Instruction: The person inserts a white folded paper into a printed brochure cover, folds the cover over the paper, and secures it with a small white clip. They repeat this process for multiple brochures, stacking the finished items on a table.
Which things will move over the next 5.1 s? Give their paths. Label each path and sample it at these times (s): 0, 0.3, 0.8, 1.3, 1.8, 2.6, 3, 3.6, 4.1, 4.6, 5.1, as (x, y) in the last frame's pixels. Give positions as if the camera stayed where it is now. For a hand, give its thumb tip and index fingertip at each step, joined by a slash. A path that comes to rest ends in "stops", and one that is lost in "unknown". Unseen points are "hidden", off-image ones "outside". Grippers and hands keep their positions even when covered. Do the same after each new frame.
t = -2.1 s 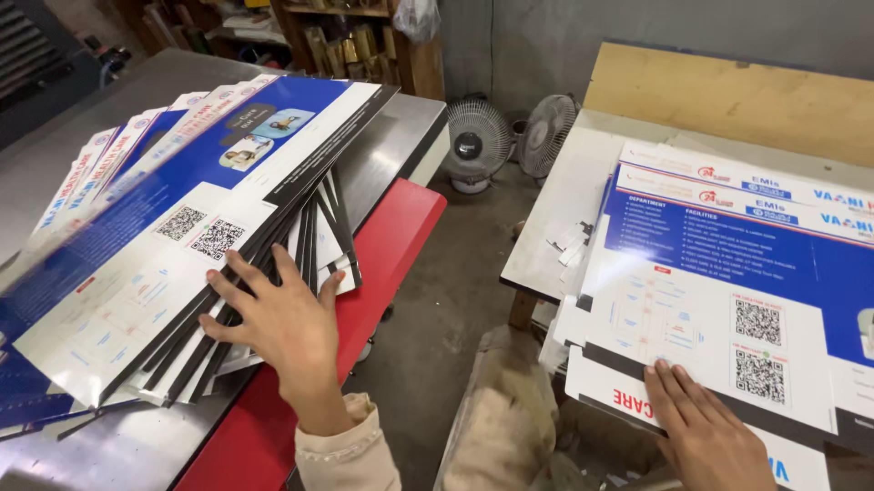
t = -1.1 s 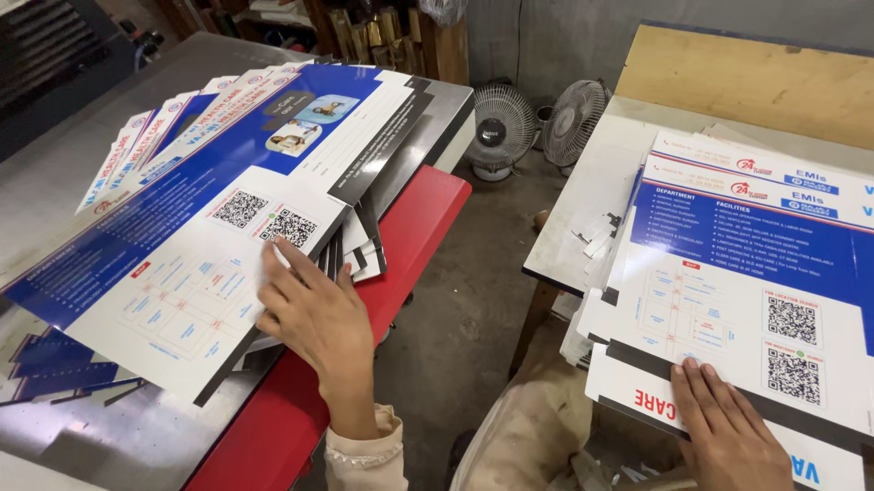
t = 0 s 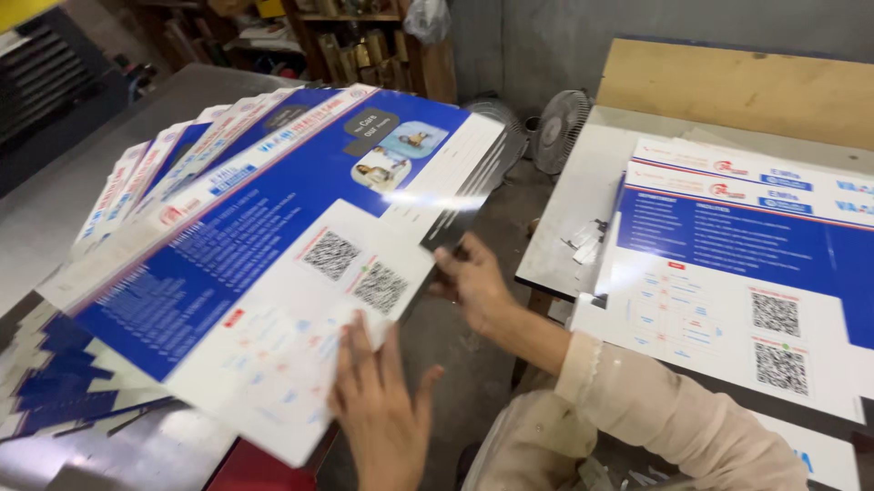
assembled blue and white brochure folder: (314, 218) (593, 128) (869, 115) (816, 141) (712, 86) (781, 171) (768, 161) (693, 187) (756, 291) (772, 289) (774, 299)
left hand: (438, 367)/(389, 324) (540, 339)/(525, 305) (676, 157)/(675, 150) (650, 181)/(649, 166) (595, 143)/(603, 128) (622, 211)/(629, 197) (591, 241)/(597, 226) (514, 305)/(517, 281) (563, 337)/(551, 301) (571, 341)/(553, 299) (551, 345)/(550, 329)
right hand: (441, 247)/(444, 245) (687, 201)/(706, 175) (864, 240)/outside (845, 249)/(873, 210) (853, 263)/outside outside/(856, 291) (757, 328)/(745, 309) (669, 338)/(658, 326) (751, 427)/(749, 402) (765, 457)/(766, 425) (788, 449)/(824, 405)

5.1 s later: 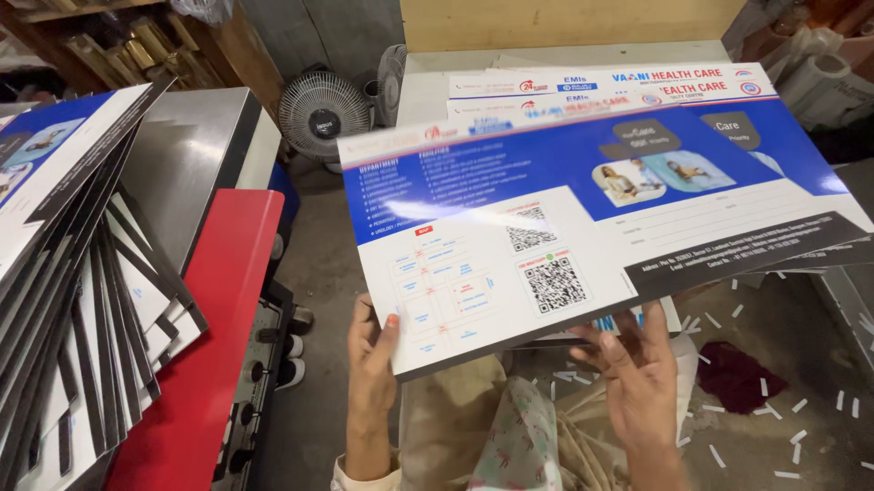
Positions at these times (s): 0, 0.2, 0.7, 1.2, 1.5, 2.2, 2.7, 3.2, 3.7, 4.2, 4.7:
assembled blue and white brochure folder: (560, 205) (565, 203) (560, 209) (560, 203) (496, 145) outside (134, 120) stops
printed brochure folder with pocket flap: (778, 150) (778, 150) (778, 150) (778, 150) (778, 150) (778, 150) (778, 150) (595, 219) (607, 202) (616, 106) (537, 156)
left hand: (397, 316)/(396, 299) (390, 315)/(397, 301) (358, 313)/(377, 297) (365, 317)/(381, 295) (358, 310)/(323, 257) outside outside (401, 350)/(409, 327) (527, 361)/(485, 250) (612, 179)/(702, 135) (571, 257)/(562, 243)
right hand: (606, 333)/(627, 282) (605, 322)/(612, 283) (578, 309)/(595, 278) (579, 298)/(595, 267) (538, 300)/(557, 249) (502, 336)/(508, 280) (507, 369)/(492, 322) (520, 341)/(506, 310) (536, 313)/(522, 268) (836, 246)/(841, 226) (613, 263)/(620, 219)

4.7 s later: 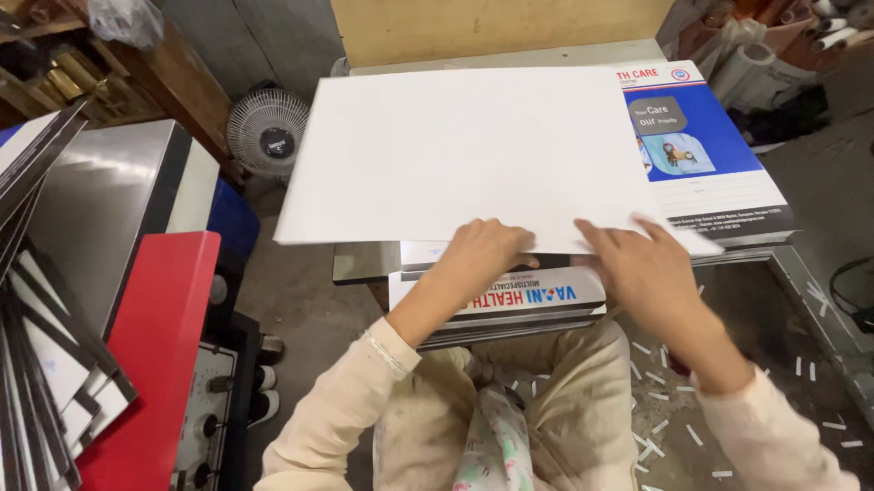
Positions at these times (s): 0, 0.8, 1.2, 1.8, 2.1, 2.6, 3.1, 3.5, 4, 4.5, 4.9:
printed brochure folder with pocket flap: (471, 161) (469, 159) (467, 163) (595, 156) (605, 141) (602, 147) (601, 142) (591, 146) (591, 149) (600, 149) (587, 155)
small white tape backing strip: hidden hidden hidden hidden hidden hidden (514, 264) (519, 269) (526, 277) (521, 279) (846, 324)
left hand: (532, 256)/(522, 243) (488, 226)/(468, 186) (494, 231)/(475, 185) (483, 113)/(490, 94) (498, 262)/(512, 223) (489, 274)/(499, 236) (507, 284)/(519, 259) (498, 279)/(511, 265) (497, 280)/(509, 267) (495, 281)/(511, 263) (508, 285)/(510, 259)
right hand: (570, 259)/(572, 215) (648, 211)/(661, 173) (655, 228)/(659, 209) (655, 301)/(647, 301) (530, 274)/(514, 268) (510, 277)/(522, 250) (523, 264)/(529, 258) (502, 271)/(503, 260) (506, 272)/(502, 256) (511, 274)/(517, 262) (743, 340)/(766, 329)

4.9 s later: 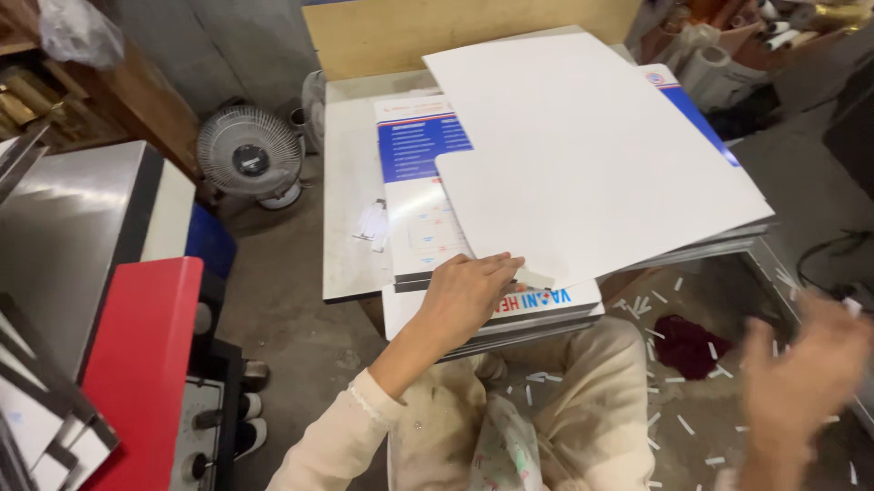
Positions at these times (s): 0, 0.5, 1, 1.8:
printed brochure folder with pocket flap: (587, 153) (522, 165) (448, 165) (431, 171)
left hand: (517, 288)/(517, 262) (590, 318)/(576, 308) (450, 232)/(419, 206) (476, 232)/(472, 193)
right hand: (751, 327)/(774, 316) (621, 300)/(621, 290) (615, 248)/(617, 244) (597, 235)/(622, 179)

